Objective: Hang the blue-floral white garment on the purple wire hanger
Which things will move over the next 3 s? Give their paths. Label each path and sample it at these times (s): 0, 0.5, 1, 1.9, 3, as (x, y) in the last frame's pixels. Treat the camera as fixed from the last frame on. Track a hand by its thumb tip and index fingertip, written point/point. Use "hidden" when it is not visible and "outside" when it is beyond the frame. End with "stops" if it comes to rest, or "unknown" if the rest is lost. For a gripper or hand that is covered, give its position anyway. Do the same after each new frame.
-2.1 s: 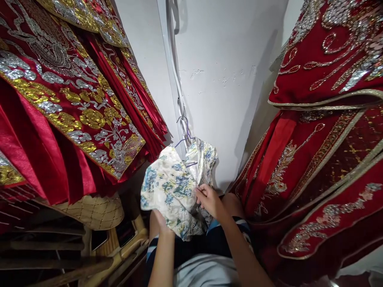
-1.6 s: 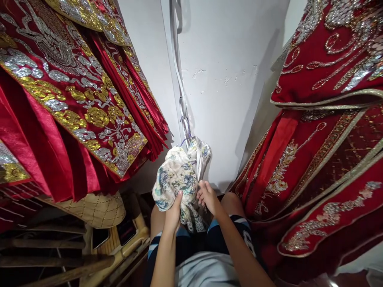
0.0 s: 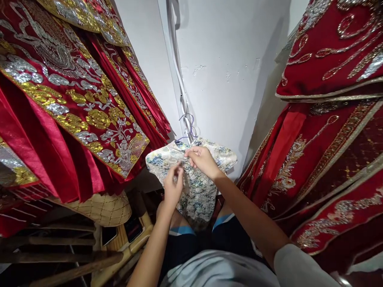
blue-floral white garment: (193, 180) (193, 176) (205, 180) (211, 217) (194, 185)
purple wire hanger: (189, 140) (189, 140) (189, 140) (189, 140) (200, 146)
left hand: (182, 172)/(182, 163) (168, 147)/(169, 147) (179, 183)/(178, 187) (206, 190)/(213, 194) (162, 167)/(164, 169)
right hand: (186, 151)/(185, 158) (196, 163)/(198, 169) (209, 181)/(209, 187) (209, 205)/(210, 203) (211, 158)/(216, 164)

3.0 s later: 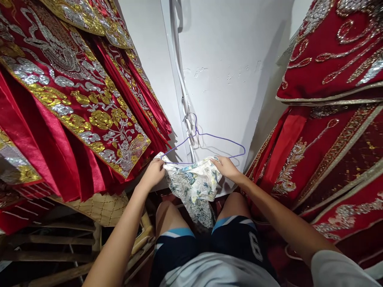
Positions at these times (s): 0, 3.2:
blue-floral white garment: (194, 187) (202, 180)
left hand: (162, 168)/(164, 170) (161, 161)/(165, 159)

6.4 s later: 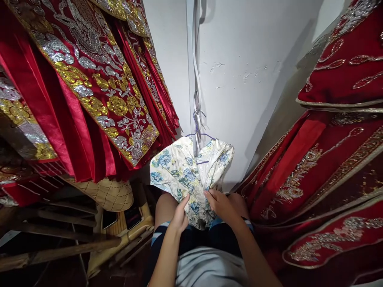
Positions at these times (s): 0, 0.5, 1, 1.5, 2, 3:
left hand: (191, 193)/(197, 191) (203, 201)/(202, 193) unknown
right hand: (205, 191)/(213, 202) (210, 189)/(216, 201) (206, 191)/(210, 201) (196, 185)/(197, 192) (197, 189)/(198, 196) (201, 141)/(200, 146)

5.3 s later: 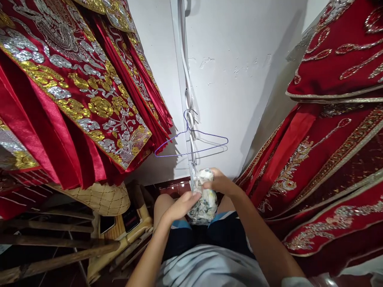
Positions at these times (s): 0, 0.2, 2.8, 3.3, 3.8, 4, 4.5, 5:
blue-floral white garment: (203, 201) (194, 190) (204, 163) (202, 166) (199, 169) (195, 168) (192, 173) (189, 171)
purple wire hanger: (191, 142) (191, 142) (177, 127) (193, 126) (211, 126) (198, 128) (194, 140) (194, 140)
left hand: (200, 192)/(204, 197) (182, 204)/(174, 210) (163, 143)/(163, 147) unknown
right hand: (202, 186)/(201, 182) (201, 158)/(197, 152) unknown

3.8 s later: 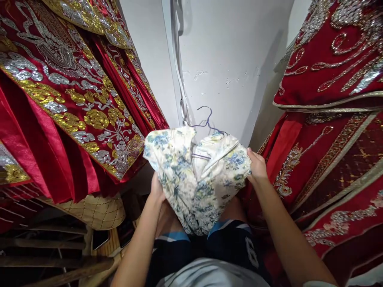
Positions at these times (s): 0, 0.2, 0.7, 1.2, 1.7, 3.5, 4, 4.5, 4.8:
blue-floral white garment: (195, 177) (192, 177) (189, 181) (185, 180) (190, 175) (204, 179) (206, 196) (210, 214) (190, 196)
purple wire hanger: (205, 136) (192, 138) (188, 150) stops
right hand: (245, 148)/(241, 152) (234, 145)/(230, 150) (221, 183)/(220, 191) (199, 193)/(203, 205) (198, 184)/(197, 192) (207, 185)/(216, 194) (198, 195)/(196, 192) (214, 207)/(215, 207) (198, 165)/(195, 160)

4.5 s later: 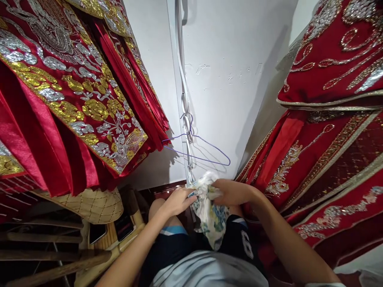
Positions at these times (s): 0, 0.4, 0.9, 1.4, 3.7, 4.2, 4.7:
blue-floral white garment: (209, 209) (189, 191) (188, 186) (189, 187) hidden hidden (178, 175)
purple wire hanger: (193, 147) (193, 147) (199, 146) (201, 147) hidden hidden (186, 137)
left hand: (198, 197)/(192, 202) (164, 196)/(163, 197) (155, 175)/(155, 180) (156, 163)/(157, 168) unknown
right hand: (214, 202)/(215, 201) (197, 161)/(195, 156) (210, 160)/(211, 164) (208, 164)/(207, 165) (241, 244)/(200, 207) (206, 188)/(198, 194) (195, 188)/(200, 198)

